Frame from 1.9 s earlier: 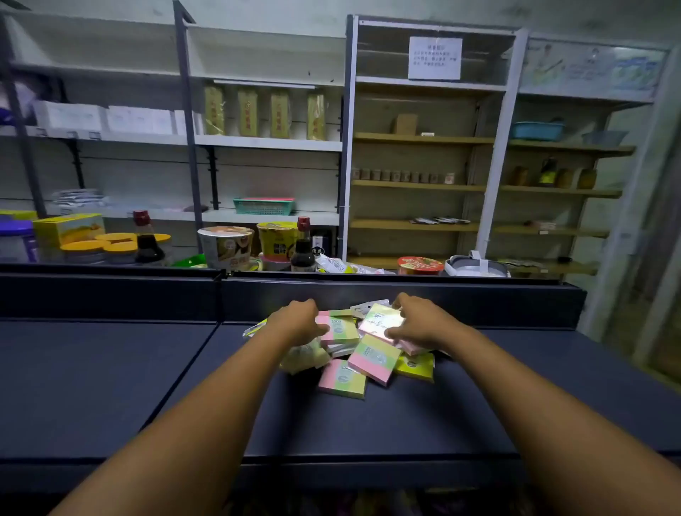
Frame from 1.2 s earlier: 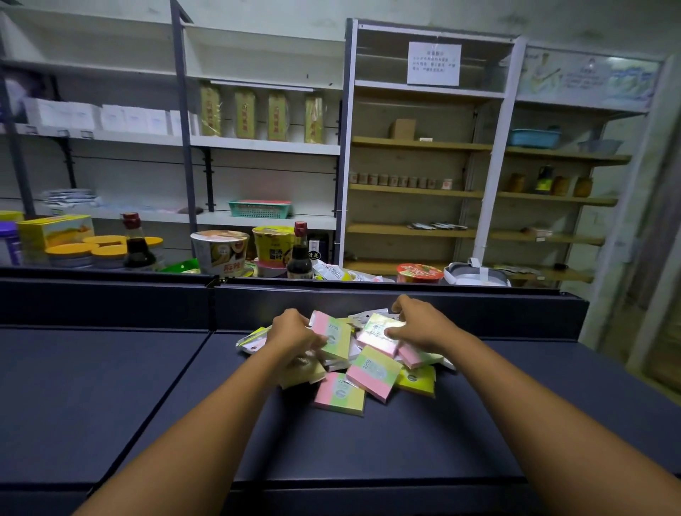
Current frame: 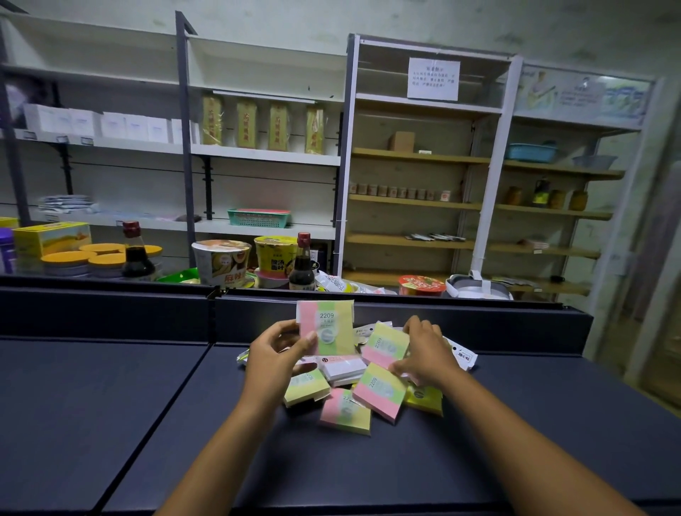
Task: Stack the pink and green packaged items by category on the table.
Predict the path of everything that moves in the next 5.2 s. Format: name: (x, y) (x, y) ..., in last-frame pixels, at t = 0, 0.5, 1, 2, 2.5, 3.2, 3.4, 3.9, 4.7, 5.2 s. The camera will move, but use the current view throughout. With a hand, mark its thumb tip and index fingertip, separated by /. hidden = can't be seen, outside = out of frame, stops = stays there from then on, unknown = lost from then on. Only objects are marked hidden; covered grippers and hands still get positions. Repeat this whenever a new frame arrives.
pink-green-yellow sticky note pack: (326, 327) (308, 338) (311, 397) outside outside outside outside outside outside outside
pink-green-yellow sticky note pack: (385, 347) (388, 341) (412, 400) (8, 452) outside outside outside outside outside outside
left hand: (314, 335)/(307, 325) (296, 348)/(287, 337) (294, 409)/(280, 391) outside outside outside outside outside outside outside
right hand: (388, 366)/(404, 332) (398, 349)/(411, 334) (417, 423)/(441, 396) (73, 476)/(103, 401) outside outside outside outside outside outside

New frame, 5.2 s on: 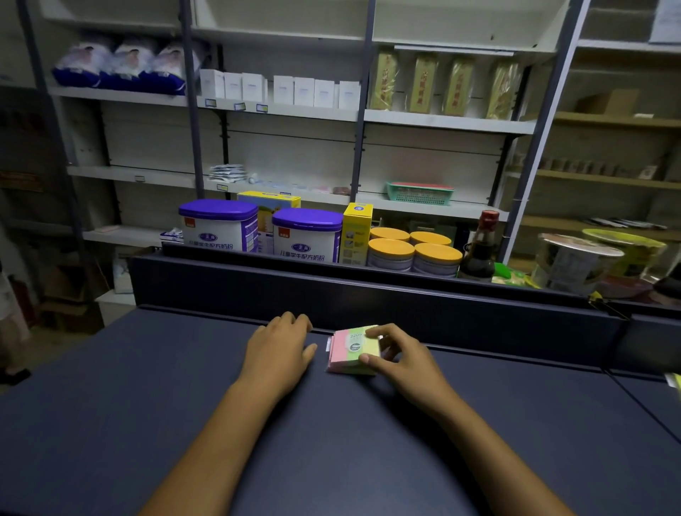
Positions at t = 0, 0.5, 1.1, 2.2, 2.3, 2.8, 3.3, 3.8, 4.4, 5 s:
left hand: (318, 335)/(311, 316) (319, 338)/(316, 324) (473, 377)/(462, 353) outside outside outside outside outside outside outside
right hand: (362, 355)/(366, 336) (362, 361)/(364, 341) (546, 407)/(550, 372) outside outside outside outside outside outside outside

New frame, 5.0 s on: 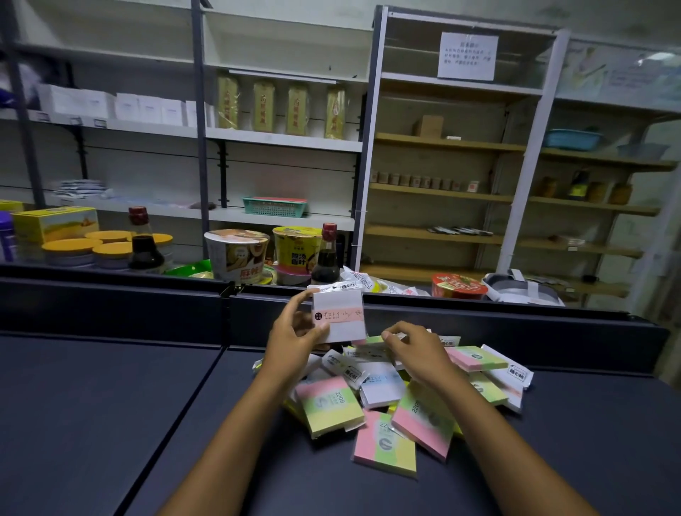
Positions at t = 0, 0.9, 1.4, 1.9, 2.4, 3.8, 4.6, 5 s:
white note pack with pink band: (338, 314) (323, 327) (222, 328) (61, 370) outside (47, 352) (54, 346) (54, 346)
pink-green-yellow sticky note pack: (372, 343) (394, 341) (315, 335) (198, 350) (46, 322) (40, 308) outside outside
left hand: (326, 325)/(317, 290) (302, 340)/(297, 298) (186, 340)/(186, 293) outside outside outside outside outside
right hand: (384, 330)/(382, 335) (407, 363)/(407, 338) (313, 363)/(310, 329) (179, 385)/(175, 345) outside outside outside outside

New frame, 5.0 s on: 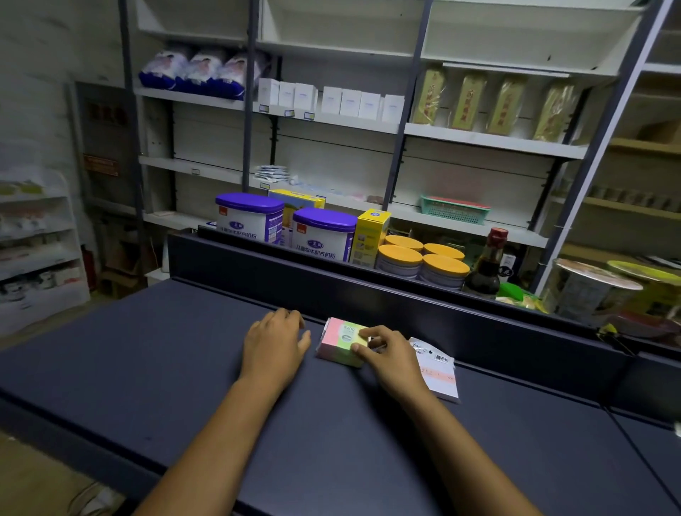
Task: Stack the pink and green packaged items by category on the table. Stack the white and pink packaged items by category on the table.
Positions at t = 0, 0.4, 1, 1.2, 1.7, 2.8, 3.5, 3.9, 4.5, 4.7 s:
left hand: (307, 324)/(301, 317) (333, 322)/(327, 312) (600, 418)/(576, 390) outside outside outside outside outside outside outside
right hand: (354, 342)/(359, 334) (380, 354)/(385, 339) (675, 479)/(675, 444) outside outside outside outside outside outside outside

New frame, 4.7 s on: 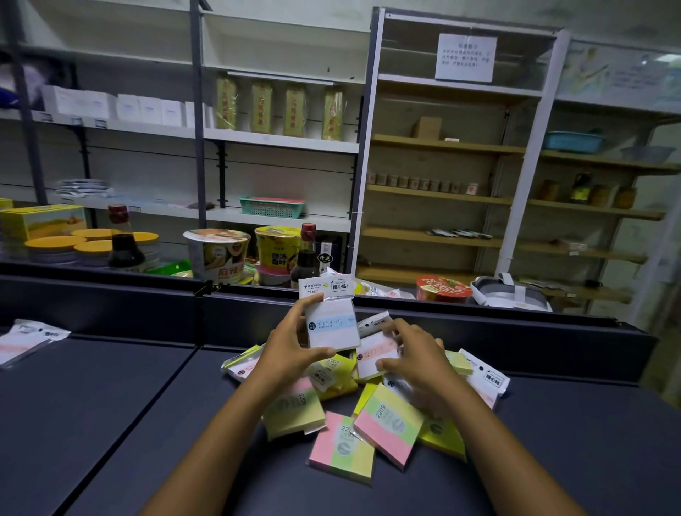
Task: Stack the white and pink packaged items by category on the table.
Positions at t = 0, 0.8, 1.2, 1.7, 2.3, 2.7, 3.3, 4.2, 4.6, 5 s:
white note pack with blue band: (331, 320) (217, 329) (75, 360) outside outside outside outside (90, 336) (114, 352) (114, 354)
white note pack with pink band: (377, 351) (319, 345) (216, 368) (98, 367) (5, 332) (5, 316) (13, 338) stops
left hand: (335, 354)/(325, 297) (210, 376)/(186, 305) (40, 412)/(13, 328) outside outside outside outside (23, 356)/(46, 305) (57, 363)/(72, 340) (52, 365)/(65, 347)
right hand: (376, 360)/(382, 331) (325, 379)/(328, 326) (207, 411)/(211, 353) (76, 410)/(81, 349) outside outside outside/(12, 327) (81, 354)/(116, 326) (85, 359)/(122, 332) (98, 370)/(133, 345)

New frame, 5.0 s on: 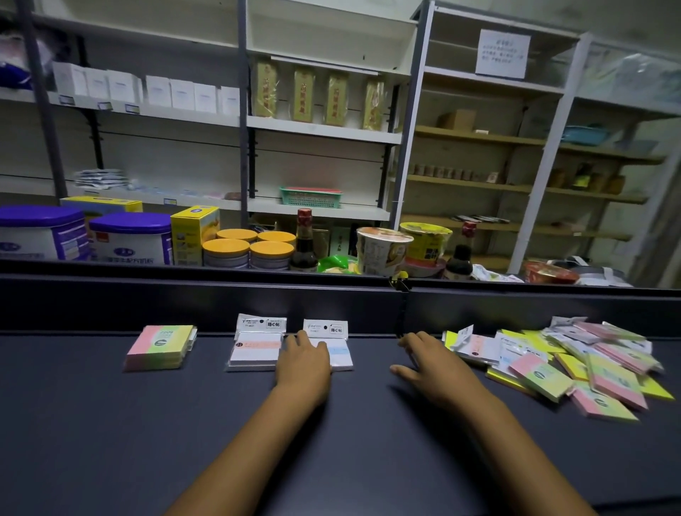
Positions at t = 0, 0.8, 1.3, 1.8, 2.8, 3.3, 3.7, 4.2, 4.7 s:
pink-green-yellow sticky note pack: (616, 381) (616, 381) (616, 381) (616, 381) (616, 350) (594, 343) (599, 336) (596, 358) (499, 387)
pink-green-yellow sticky note pack: (628, 356) (628, 356) (628, 356) (628, 356) (631, 357) (629, 362) (650, 369) (640, 368) (565, 380)
left hand: (326, 361)/(317, 345) (582, 402)/(569, 380) (661, 411)/(642, 391) (623, 374)/(595, 351) (612, 338)/(598, 324) (582, 327)/(582, 325) (594, 353)/(590, 314) (602, 389)/(581, 337) (503, 426)/(478, 364)
right hand: (390, 361)/(396, 338) (634, 430)/(627, 395) outside outside (653, 360)/(647, 346) (638, 371)/(643, 348) (665, 376)/(677, 365) (673, 389)/(674, 373) (603, 408)/(611, 383)

